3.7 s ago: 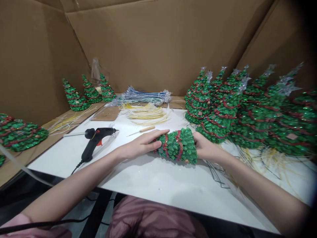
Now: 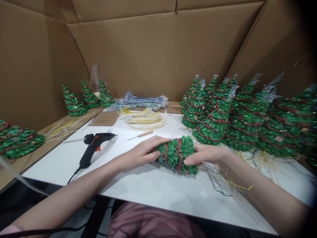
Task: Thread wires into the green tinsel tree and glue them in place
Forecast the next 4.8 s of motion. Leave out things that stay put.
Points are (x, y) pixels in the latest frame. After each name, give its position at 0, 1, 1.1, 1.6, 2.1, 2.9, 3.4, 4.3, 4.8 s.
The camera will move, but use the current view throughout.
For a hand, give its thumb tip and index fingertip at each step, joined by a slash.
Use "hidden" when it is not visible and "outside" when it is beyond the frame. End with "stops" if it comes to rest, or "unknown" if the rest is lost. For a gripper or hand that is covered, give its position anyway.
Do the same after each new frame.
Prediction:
right hand: (186, 163)/(186, 160) (185, 164)/(184, 159) (185, 164)/(183, 159) (184, 164)/(184, 160) (183, 162)/(184, 159) (180, 157)/(180, 159) (181, 157)/(181, 160) (181, 157)/(178, 159) (183, 158)/(178, 159)

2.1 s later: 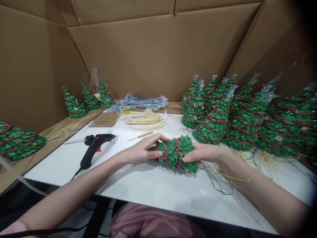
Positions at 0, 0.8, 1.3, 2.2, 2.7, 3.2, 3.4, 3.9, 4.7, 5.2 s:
right hand: (182, 162)/(183, 159) (180, 157)/(179, 159) (181, 157)/(181, 160) (180, 157)/(178, 159) stops

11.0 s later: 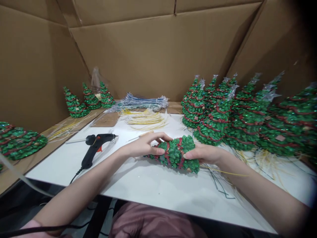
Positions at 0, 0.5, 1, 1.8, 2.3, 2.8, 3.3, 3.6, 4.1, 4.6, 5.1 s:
left hand: (165, 151)/(171, 143) (165, 152)/(173, 142) (165, 153)/(174, 143) (165, 155)/(170, 143) (166, 154)/(172, 143) (165, 153)/(173, 141) (166, 153)/(174, 141) (166, 154)/(174, 140) (166, 153)/(173, 141) (163, 135)/(165, 134) (164, 138)/(168, 138)
right hand: (182, 159)/(176, 156) (184, 158)/(177, 156) (184, 159)/(172, 153) (184, 159)/(173, 154) (184, 158)/(175, 155) (183, 158)/(176, 157) (184, 157)/(171, 153) (183, 157)/(170, 152) (183, 157)/(175, 154) (183, 158)/(179, 156) (182, 158)/(179, 155)

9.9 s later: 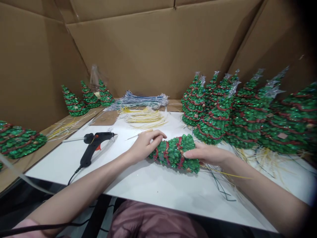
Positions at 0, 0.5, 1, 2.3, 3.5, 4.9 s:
thin yellow wire: hidden hidden hidden hidden (148, 116) (139, 82)
left hand: (162, 137)/(167, 139) (162, 137)/(167, 139) (162, 136)/(166, 137) (165, 150)/(172, 135) (135, 120)/(137, 121) (114, 91)/(118, 90)

